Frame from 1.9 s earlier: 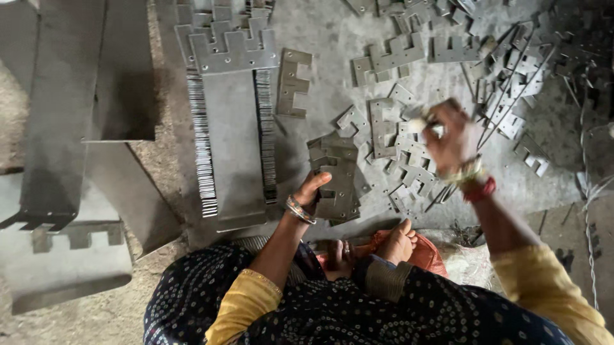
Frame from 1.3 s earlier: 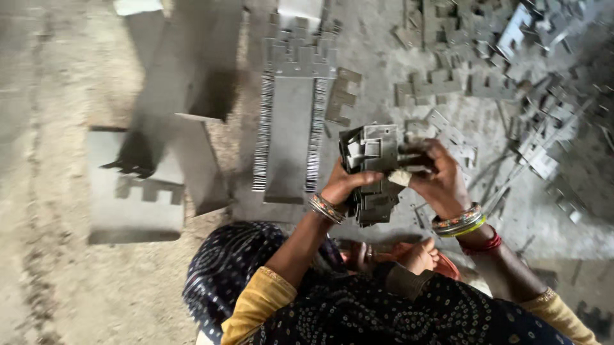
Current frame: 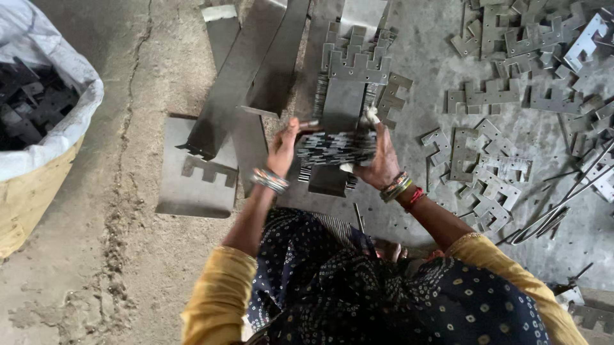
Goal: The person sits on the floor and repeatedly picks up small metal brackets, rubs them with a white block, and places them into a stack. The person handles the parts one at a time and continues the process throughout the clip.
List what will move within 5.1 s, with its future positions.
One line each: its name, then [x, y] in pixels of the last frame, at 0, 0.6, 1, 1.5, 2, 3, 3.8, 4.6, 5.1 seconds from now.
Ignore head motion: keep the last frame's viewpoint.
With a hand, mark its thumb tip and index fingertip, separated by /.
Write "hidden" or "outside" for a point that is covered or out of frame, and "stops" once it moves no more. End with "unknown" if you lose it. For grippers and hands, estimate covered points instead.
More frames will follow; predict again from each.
stack of E-shaped metal plates: [336, 149] [329, 139] [330, 146] [325, 147] [328, 149] [332, 142] [342, 74] [352, 42] [358, 38]
left hand: [299, 121]/[312, 122] [281, 115]/[300, 101] [296, 114]/[305, 111] [340, 77]/[320, 33] [339, 68]/[330, 40] [300, 110]/[323, 122] [356, 194]/[340, 184] [351, 191]/[340, 187] [347, 134]/[310, 89]
right hand: [346, 165]/[373, 116] [337, 168]/[358, 117] [339, 167]/[360, 120] [340, 170]/[342, 127] [342, 172]/[344, 128] [338, 169]/[354, 116] [355, 104]/[365, 61] [372, 68]/[387, 15] [368, 65]/[391, 1]

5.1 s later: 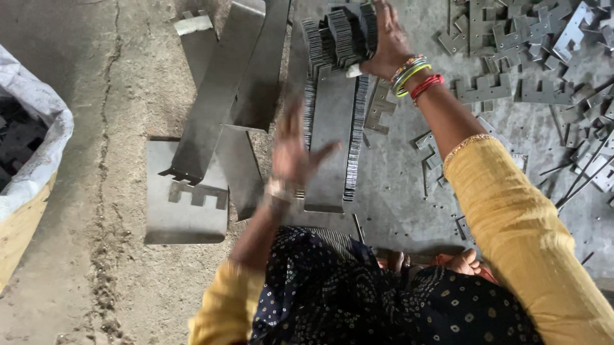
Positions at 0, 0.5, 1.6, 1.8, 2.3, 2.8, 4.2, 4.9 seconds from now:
stack of E-shaped metal plates: [343, 38] [337, 40] [333, 49] stops
single E-shaped metal plate: [381, 105] [381, 105] [386, 94] [390, 102] [412, 121] hidden hidden hidden
left hand: [340, 148]/[295, 103] [319, 78]/[303, 9] [378, 112]/[378, 95] [387, 139]/[392, 108] [407, 134]/[421, 133] [391, 154]/[404, 124] [411, 181]/[408, 172] [386, 173]/[404, 177]
right hand: [357, 67]/outside [354, 70]/[382, 9] [503, 220]/[517, 204] [487, 210]/[508, 197] [497, 178]/[505, 146] [512, 196]/[513, 182] [444, 188]/[474, 174] [464, 207]/[465, 191]

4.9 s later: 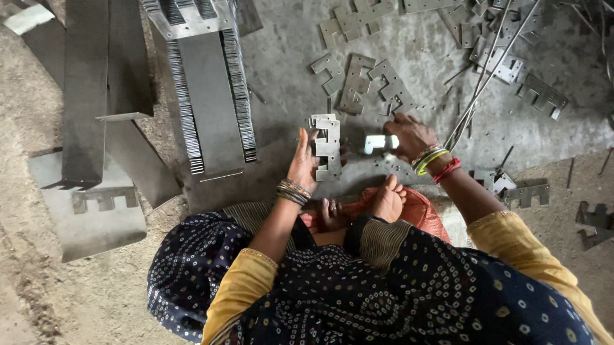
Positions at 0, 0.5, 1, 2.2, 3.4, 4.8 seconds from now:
stack of E-shaped metal plates: [326, 147] [325, 151] [323, 149] [325, 146] [300, 154] [315, 157]
bent wire rake: [487, 67] [487, 67] [487, 67] [487, 67] [487, 67] outside
left hand: [299, 133]/[324, 131] [299, 134]/[336, 135] [290, 125]/[306, 121] [321, 142]/[319, 137] [279, 138]/[311, 145] [322, 154]/[318, 150]
right hand: [390, 145]/[387, 129] [390, 97]/[406, 70] [372, 112]/[359, 99] [351, 147]/[349, 138] [346, 101]/[361, 70] [589, 45]/[607, 49]

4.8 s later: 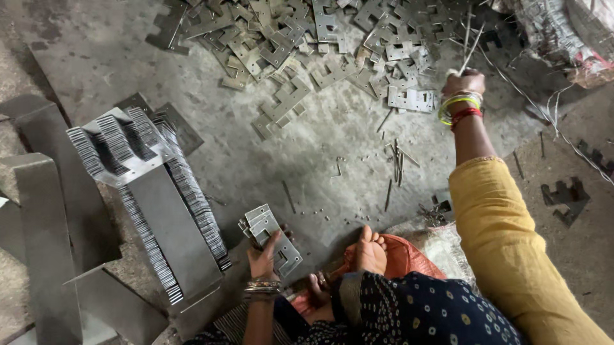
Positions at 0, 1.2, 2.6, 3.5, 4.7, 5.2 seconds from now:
bent wire rake: [470, 43] [441, 86] [452, 44] [404, 187] [419, 135] [385, 112]
left hand: [276, 235]/[272, 231] [278, 229]/[271, 222] [282, 226]/[276, 220] [282, 224]/[274, 215] [284, 226]/[279, 219] [280, 228]/[273, 222]
right hand: [449, 71]/[464, 70] [425, 135]/[437, 122] [435, 98]/[439, 88] [417, 219]/[425, 192] [440, 194]/[447, 174] [429, 187]/[429, 155]

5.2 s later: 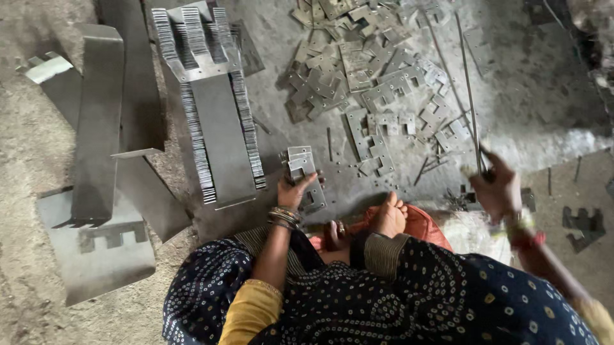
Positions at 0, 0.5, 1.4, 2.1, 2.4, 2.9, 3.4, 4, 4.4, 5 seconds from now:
stack of E-shaped metal plates: [304, 177] [302, 185] [298, 182] [304, 193] [314, 190] [310, 193] [310, 189] [310, 188] [305, 187] [304, 187]
bent wire rake: [460, 86] outside [465, 66] [489, 87] stops
left hand: [312, 175]/[306, 169] [309, 181]/[305, 175] [305, 179]/[302, 173] [292, 175]/[312, 178] [289, 174]/[291, 173] [288, 173]/[304, 173] [310, 180]/[309, 173] [303, 180]/[297, 173] stops
right hand: [472, 175]/[481, 145] outside [460, 163]/[471, 142] [330, 121]/[325, 105] [357, 127]/[338, 115] [344, 139]/[331, 134] [378, 111]/[369, 98] [348, 132]/[349, 116] [351, 115]/[342, 99] [342, 141]/[334, 126]

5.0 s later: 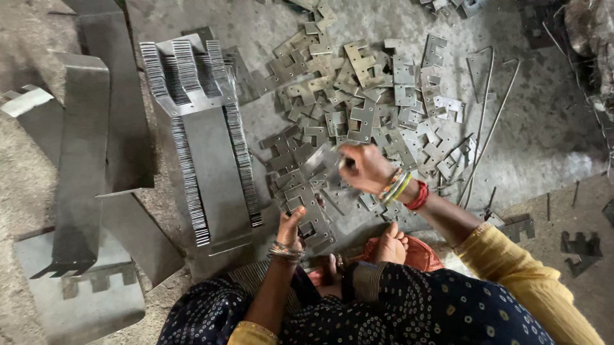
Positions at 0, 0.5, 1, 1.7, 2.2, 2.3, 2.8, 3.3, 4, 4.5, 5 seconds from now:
stack of E-shaped metal plates: [306, 211] [308, 216] [309, 212] [317, 207] [311, 219] [310, 218] [308, 206] [308, 216] [278, 180] [228, 128] [217, 139]
left hand: [304, 204]/[294, 196] [302, 205]/[306, 199] [297, 205]/[304, 200] [301, 206]/[313, 197] [301, 212]/[307, 209] [301, 211]/[313, 208] [293, 206]/[302, 196] [289, 204]/[302, 200] [283, 179]/[282, 159] [224, 153]/[203, 101] [188, 139]/[125, 113]
right hand: [345, 166]/[336, 149] [406, 101]/[411, 89] [386, 125]/[379, 111] [367, 155]/[363, 141] [348, 72]/[368, 64] [348, 74]/[360, 64] [344, 144]/[339, 132] [359, 102]/[368, 95] [319, 173]/[328, 126] [261, 137]/[261, 113] [242, 150]/[257, 100]

